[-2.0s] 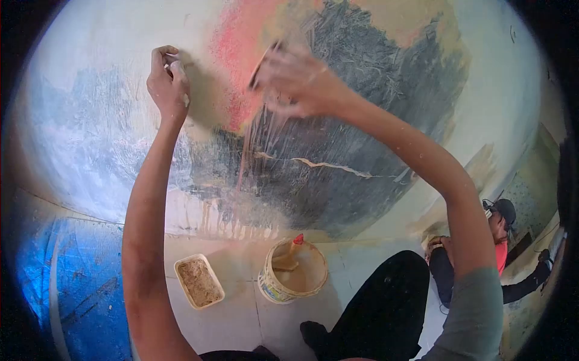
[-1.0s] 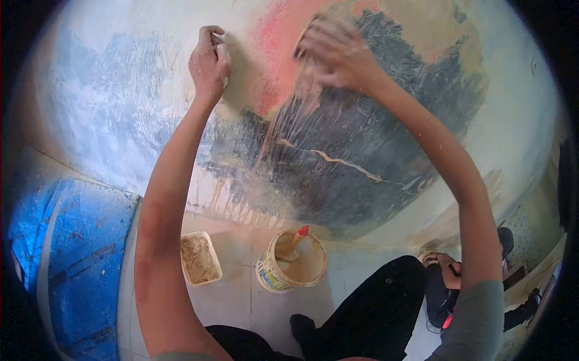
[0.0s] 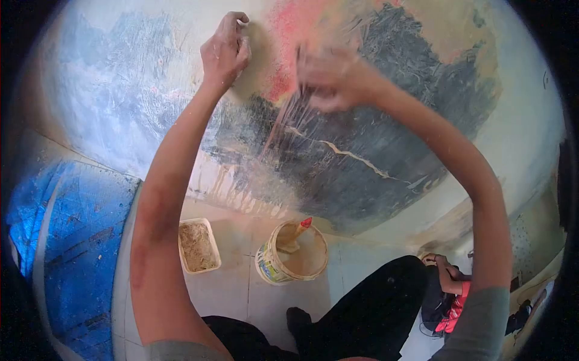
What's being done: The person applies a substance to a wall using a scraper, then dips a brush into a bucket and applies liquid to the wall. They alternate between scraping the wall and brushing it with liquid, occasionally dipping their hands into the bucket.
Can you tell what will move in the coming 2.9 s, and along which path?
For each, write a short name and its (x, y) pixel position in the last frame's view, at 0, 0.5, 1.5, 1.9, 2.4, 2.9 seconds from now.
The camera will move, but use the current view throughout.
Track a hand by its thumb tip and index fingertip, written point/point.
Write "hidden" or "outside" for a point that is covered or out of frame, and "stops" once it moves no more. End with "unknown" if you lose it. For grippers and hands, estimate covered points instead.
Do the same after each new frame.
flat dark scraper: (300, 69) (298, 83) (315, 45) (302, 53) (316, 40) (311, 48)
right hand: (318, 102)/(303, 75) (316, 99)/(301, 76) (311, 83)/(312, 53) (308, 78)/(306, 50) (324, 60)/(325, 43) (322, 75)/(306, 50)

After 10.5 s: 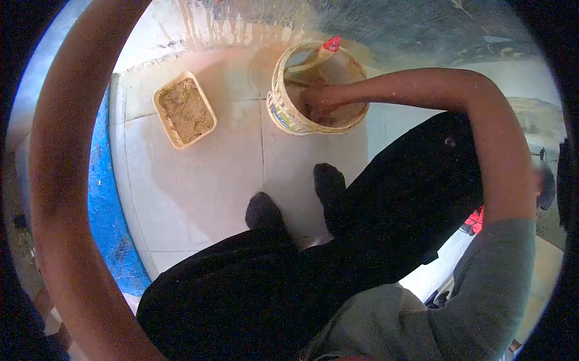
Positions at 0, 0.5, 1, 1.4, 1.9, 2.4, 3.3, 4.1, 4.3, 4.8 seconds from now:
flat dark scraper: hidden hidden (296, 78) (316, 25) outside outside hidden hidden hidden hidden

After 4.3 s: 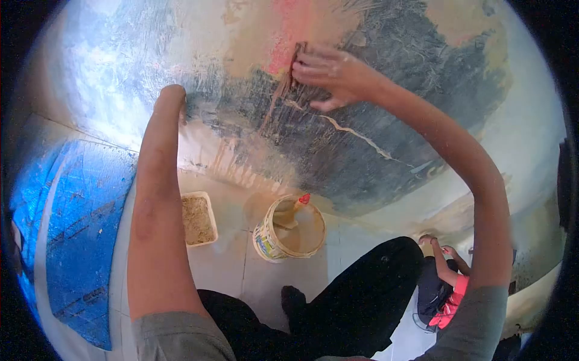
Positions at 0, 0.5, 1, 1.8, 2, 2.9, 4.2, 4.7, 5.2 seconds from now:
flat dark scraper: (297, 63) (302, 31) (329, 8) (371, 29) (346, 53) (369, 40) hidden hidden (297, 240)
right hand: (314, 97)/(296, 76) (308, 63)/(304, 37) (322, 51)/(317, 27) (361, 61)/(359, 43) (352, 99)/(336, 82) (377, 59)/(380, 37) unknown

